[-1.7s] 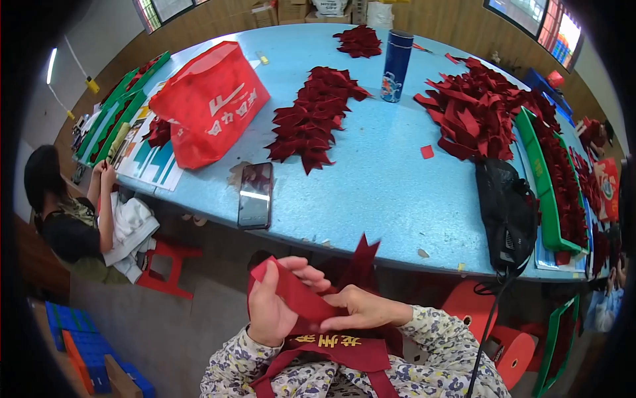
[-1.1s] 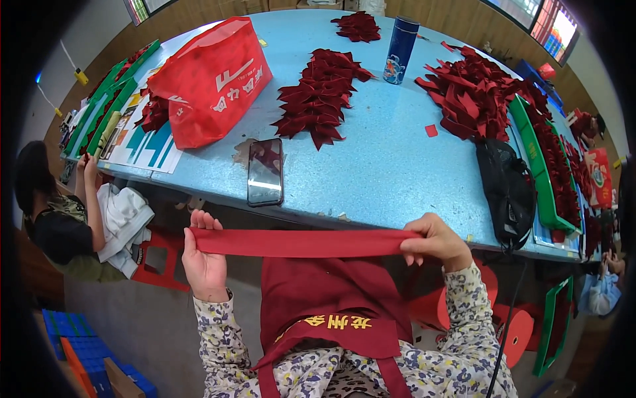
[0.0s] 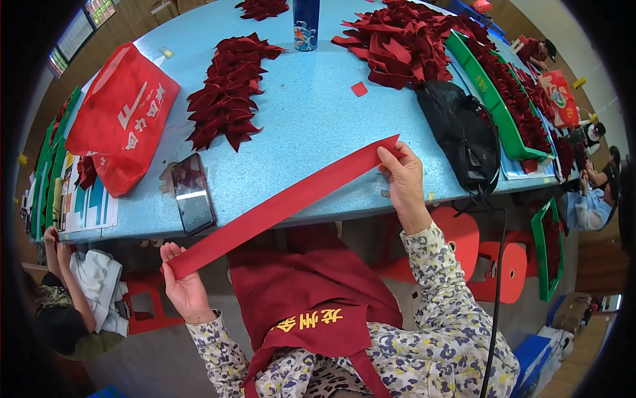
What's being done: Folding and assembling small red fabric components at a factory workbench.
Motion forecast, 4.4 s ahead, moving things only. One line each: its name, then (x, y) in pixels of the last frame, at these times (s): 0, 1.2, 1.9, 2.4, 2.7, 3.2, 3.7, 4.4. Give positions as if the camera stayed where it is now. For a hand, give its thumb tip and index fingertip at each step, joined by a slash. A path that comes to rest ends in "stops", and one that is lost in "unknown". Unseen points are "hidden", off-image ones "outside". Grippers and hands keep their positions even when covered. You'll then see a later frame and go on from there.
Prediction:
long red ribbon strip: (286, 204) (245, 266) (267, 264) (293, 193) (294, 189) (324, 183) (265, 204) (276, 196)
left hand: (163, 263)/(162, 246) (157, 294)/(153, 274) (153, 288)/(156, 269) (190, 185)/(194, 172) (238, 184)/(231, 165) (263, 199)/(250, 172) (222, 236)/(206, 213) (251, 232)/(239, 205)
right hand: (381, 152)/(382, 145) (398, 179)/(398, 170) (426, 180)/(427, 171) (420, 155)/(426, 149) (341, 180)/(335, 174) (260, 184)/(261, 189) (270, 188)/(276, 192) (288, 181)/(294, 180)

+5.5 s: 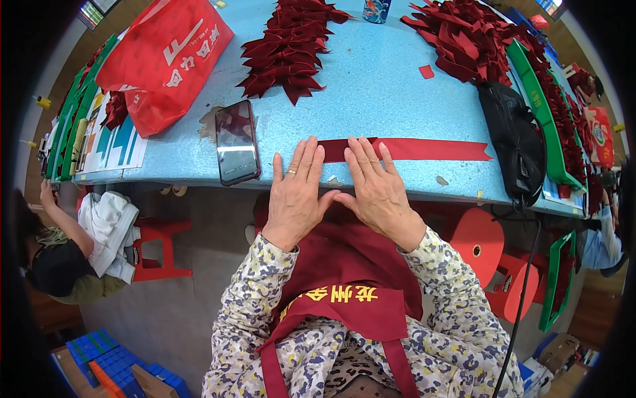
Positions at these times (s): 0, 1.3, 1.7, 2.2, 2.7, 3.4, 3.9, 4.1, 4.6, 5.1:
long red ribbon strip: (392, 148) (374, 156) (374, 163) (323, 185) (321, 184) (326, 185) (327, 182) (328, 182) (301, 197) (301, 196)
left hand: (332, 191)/(321, 146) (292, 196)/(311, 200) (297, 197)/(311, 200) (283, 194)/(302, 198) (281, 195)/(300, 198) (281, 196)/(291, 199) (282, 195)/(291, 198) (284, 196)/(292, 197) (289, 208)/(291, 201) (291, 203)/(290, 198)
right hand: (338, 197)/(351, 151) (325, 192)/(325, 171) (329, 202)/(325, 188) (331, 182)/(330, 166) (332, 177)/(334, 167) (345, 175)/(349, 169) (344, 167)/(348, 165) (345, 167)/(345, 159) (312, 192)/(311, 180) (314, 197)/(317, 190)

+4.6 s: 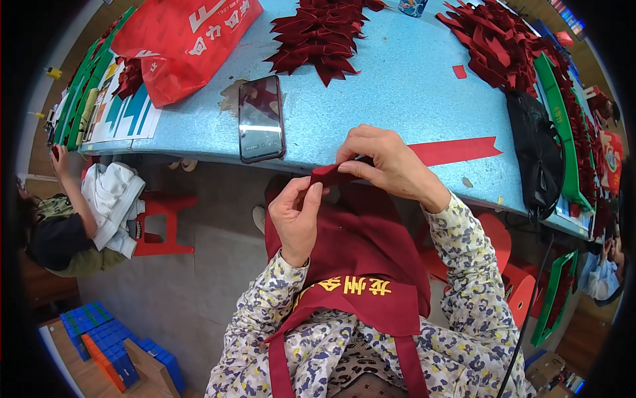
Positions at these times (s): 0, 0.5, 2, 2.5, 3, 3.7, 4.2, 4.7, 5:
long red ribbon strip: (333, 174) (334, 173) (393, 183) (390, 190) (371, 189) (359, 185) (344, 184) (304, 192) (270, 206)
left hand: (318, 185)/(320, 178) (322, 179)/(321, 174) (372, 201)/(375, 192) (368, 215)/(373, 204) (362, 205)/(362, 196) (351, 198)/(351, 188) (335, 191)/(336, 180) (295, 198)/(293, 188) (261, 211)/(256, 200)
right hand: (346, 171)/(346, 158) (347, 175)/(352, 168) (399, 170)/(389, 163) (396, 169)/(391, 165) (374, 176)/(376, 174) (356, 170)/(355, 175) (346, 174)/(344, 178) (303, 181)/(303, 184) (268, 196)/(269, 200)

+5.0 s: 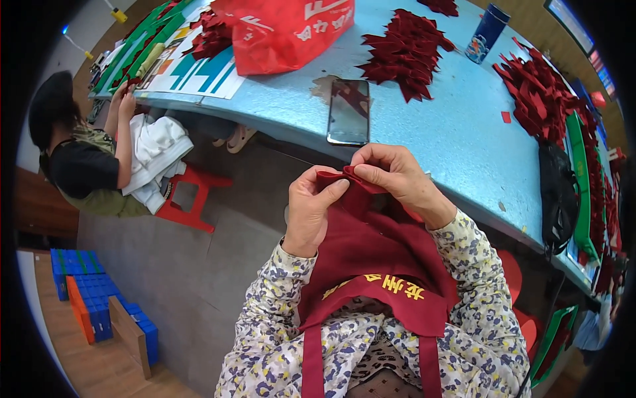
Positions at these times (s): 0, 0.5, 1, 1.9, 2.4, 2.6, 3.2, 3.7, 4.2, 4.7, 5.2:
long red ribbon strip: (354, 179) (320, 191) (332, 194) (362, 194) (369, 195) (373, 198) (384, 202) (382, 203) (377, 208) stops
left hand: (343, 183)/(340, 172) (310, 193)/(310, 184) (326, 193)/(324, 187) (356, 193)/(356, 188) (361, 190)/(362, 185) (367, 191)/(367, 185) (375, 200)/(372, 194) (376, 206)/(373, 199) (372, 204)/(373, 198) stops
right hand: (359, 168)/(355, 173) (322, 180)/(322, 183) (335, 183)/(334, 187) (370, 186)/(367, 180) (387, 192)/(388, 182) (383, 203)/(384, 194) (393, 202)/(395, 188) (387, 208)/(384, 198) stops

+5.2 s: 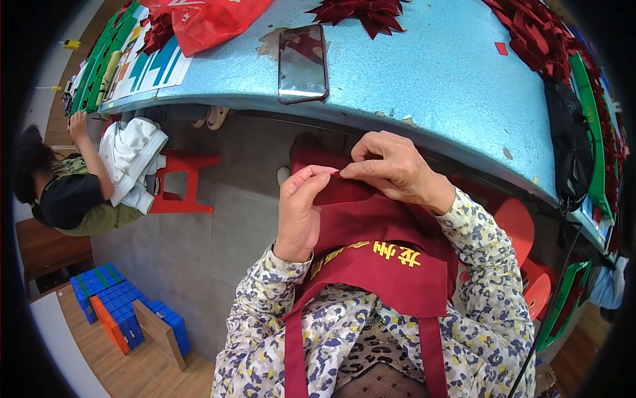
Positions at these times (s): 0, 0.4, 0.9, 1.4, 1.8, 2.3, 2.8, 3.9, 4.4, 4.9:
long red ribbon strip: (341, 184) (345, 186) (355, 191) (363, 195) (368, 199) (395, 195) (499, 161) (462, 112) (462, 120) (460, 124)
left hand: (330, 176)/(334, 168) (336, 175)/(336, 169) (342, 181)/(341, 180) (350, 185)/(349, 187) (354, 188)/(355, 190) (382, 188)/(380, 188) (465, 128)/(461, 133) (435, 96)/(430, 103) (435, 105)/(429, 111) (433, 114)/(428, 117)
right hand: (361, 177)/(350, 171) (358, 176)/(351, 168) (372, 182)/(371, 175) (382, 187)/(383, 180) (388, 189)/(386, 183) (414, 190)/(414, 180) (525, 179)/(524, 170) (472, 110)/(472, 98) (478, 117)/(476, 108) (478, 130)/(481, 120)

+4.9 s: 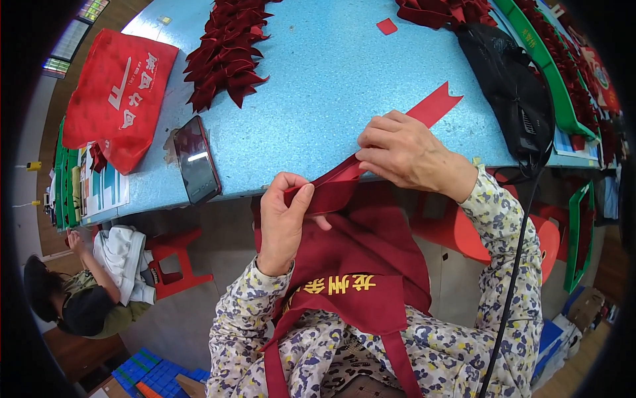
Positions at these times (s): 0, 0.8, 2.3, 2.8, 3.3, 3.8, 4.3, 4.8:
long red ribbon strip: (346, 176) (326, 184) (114, 282) (112, 242) stops
left hand: (312, 184)/(311, 186) (299, 196)/(299, 193) (113, 291)/(115, 286) (110, 254)/(112, 250) (105, 248)/(106, 244) (101, 253)/(103, 244) (104, 253)/(105, 246) (107, 249)/(108, 244)
right hand: (370, 169)/(370, 158) (347, 164)/(345, 157) (106, 274)/(107, 273) (106, 236)/(106, 238) (103, 245)/(106, 240) stops

